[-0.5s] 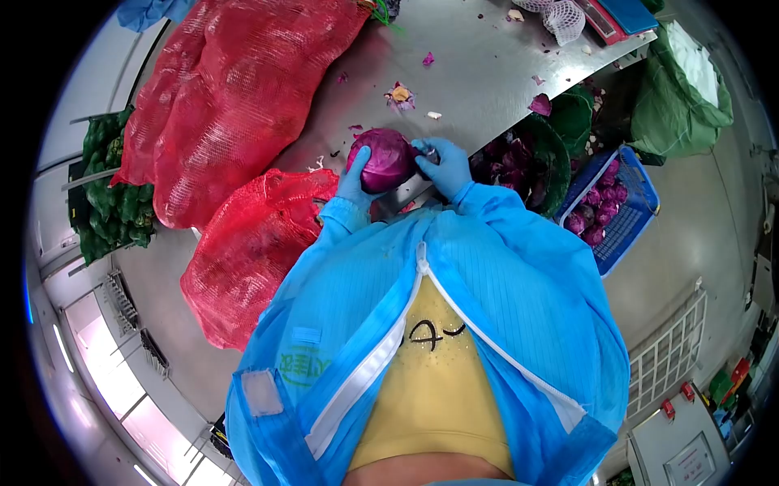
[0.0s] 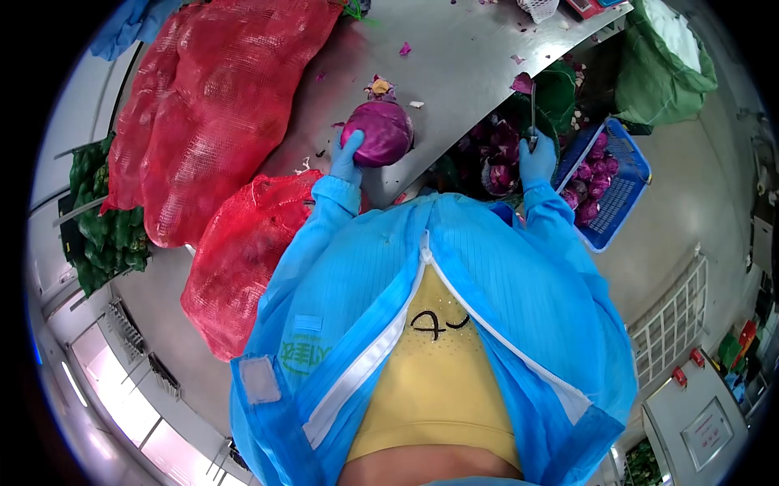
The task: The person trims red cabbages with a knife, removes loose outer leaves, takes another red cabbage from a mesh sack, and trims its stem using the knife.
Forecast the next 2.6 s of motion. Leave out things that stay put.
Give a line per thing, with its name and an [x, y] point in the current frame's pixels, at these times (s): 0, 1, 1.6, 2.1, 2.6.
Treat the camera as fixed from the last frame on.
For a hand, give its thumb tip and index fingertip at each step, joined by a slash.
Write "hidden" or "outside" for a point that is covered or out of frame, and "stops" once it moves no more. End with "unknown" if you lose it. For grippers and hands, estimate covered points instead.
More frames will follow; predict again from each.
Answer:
red cabbage: [379, 132] [388, 134] [396, 128] [407, 128] [401, 138]
small knife: [533, 115] [392, 129] [394, 119] [429, 97] [424, 97]
left hand: [349, 130]/[358, 120] [409, 161]/[353, 120] [414, 157]/[362, 109] [422, 155]/[370, 105] [417, 167]/[366, 118]
right hand: [519, 142]/[533, 128] [411, 140]/[408, 108] [415, 134]/[413, 104] [431, 107]/[432, 107] [407, 112]/[423, 105]

